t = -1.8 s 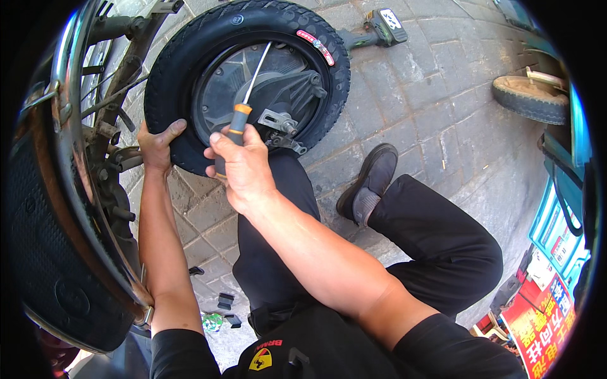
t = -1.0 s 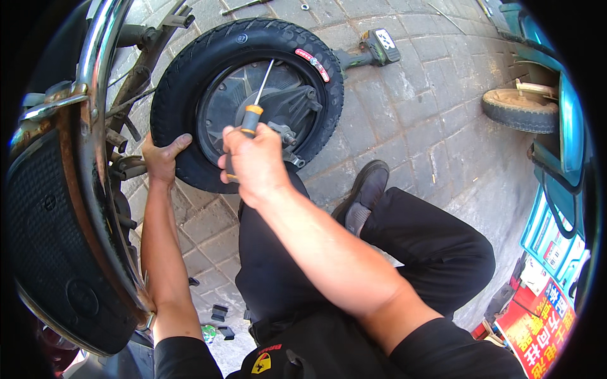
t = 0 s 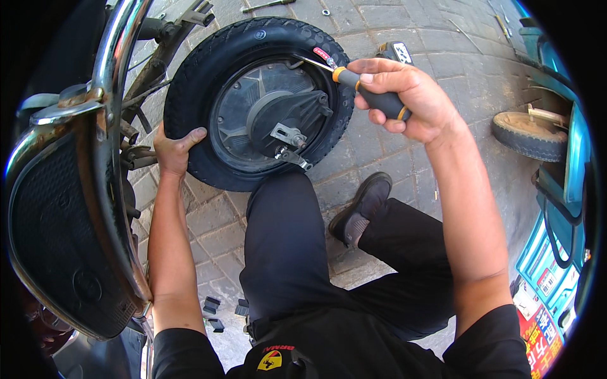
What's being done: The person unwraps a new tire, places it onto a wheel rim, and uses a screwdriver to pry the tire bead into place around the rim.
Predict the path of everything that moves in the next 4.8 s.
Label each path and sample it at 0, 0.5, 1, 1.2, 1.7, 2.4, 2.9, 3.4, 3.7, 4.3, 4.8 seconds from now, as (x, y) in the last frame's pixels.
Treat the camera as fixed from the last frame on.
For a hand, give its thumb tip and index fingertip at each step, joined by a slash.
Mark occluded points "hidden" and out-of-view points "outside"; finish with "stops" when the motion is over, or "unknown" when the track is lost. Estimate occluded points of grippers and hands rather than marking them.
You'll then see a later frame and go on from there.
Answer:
gray and orange screwdriver: (341, 75) (357, 52) (355, 71) (355, 69) (349, 67) (378, 135) (313, 180) (310, 186) (307, 190) (303, 197) (304, 204)
right hand: (364, 76)/(350, 68) (379, 49)/(376, 49) (367, 87)/(375, 86) (369, 80)/(377, 72) (344, 84)/(356, 78) (390, 158)/(386, 145) (339, 197)/(327, 181) (295, 164)/(295, 164) (312, 194)/(310, 190) (317, 216)/(314, 205) (316, 222)/(315, 208)

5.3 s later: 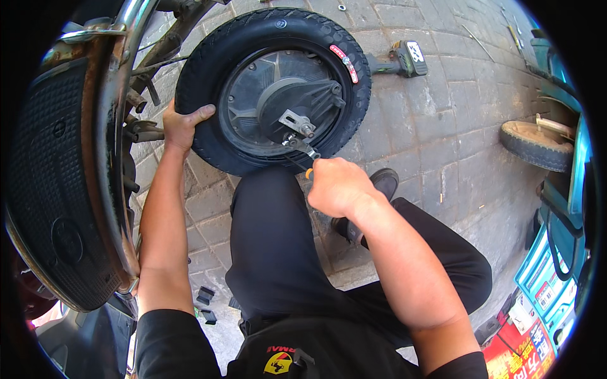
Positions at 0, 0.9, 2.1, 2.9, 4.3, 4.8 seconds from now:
gray and orange screwdriver: (310, 174) (309, 201) (328, 204) hidden hidden (327, 158)
right hand: (323, 188)/(323, 186) (312, 222)/(317, 200) (326, 215)/(333, 210) (333, 129)/(333, 130) (328, 142)/(330, 144) (335, 169)/(338, 164)

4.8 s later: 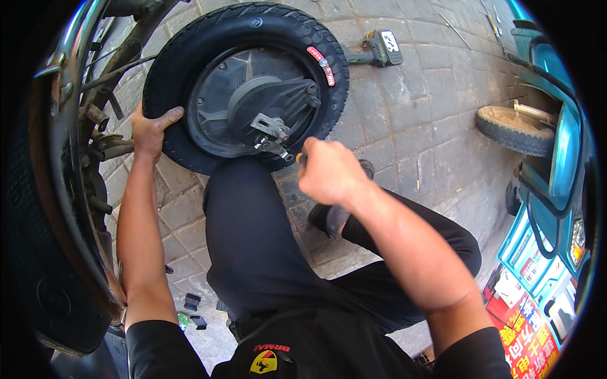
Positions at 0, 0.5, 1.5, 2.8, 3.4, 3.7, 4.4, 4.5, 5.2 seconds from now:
gray and orange screwdriver: (301, 158) (304, 178) (316, 170) stops
left hand: (180, 109)/(169, 93) (182, 105)/(169, 88) (180, 104)/(169, 90) (175, 114)/(165, 95) (172, 118)/(169, 92) (171, 120)/(170, 92) (171, 125)/(173, 93) (173, 123)/(172, 92) (180, 97)/(180, 68)
right hand: (310, 168)/(313, 161) (308, 199)/(314, 181) (322, 187)/(330, 181) (315, 194)/(321, 187) (314, 186)/(320, 179) (294, 47)/(311, 8) (244, 51)/(223, 32) unknown

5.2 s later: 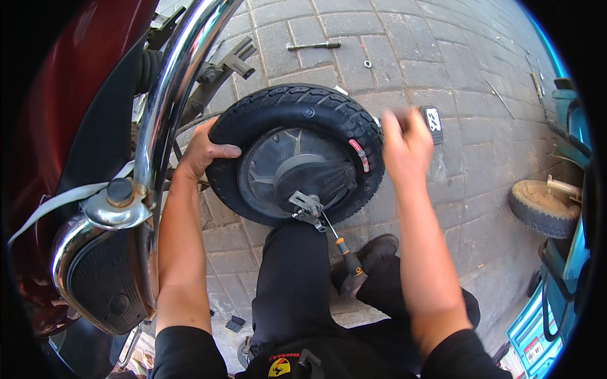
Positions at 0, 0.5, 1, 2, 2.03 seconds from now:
right hand: (365, 124)/(375, 127) (342, 250)/(347, 256) (349, 251)/(356, 252) (351, 251)/(354, 260) (351, 252)/(357, 258)

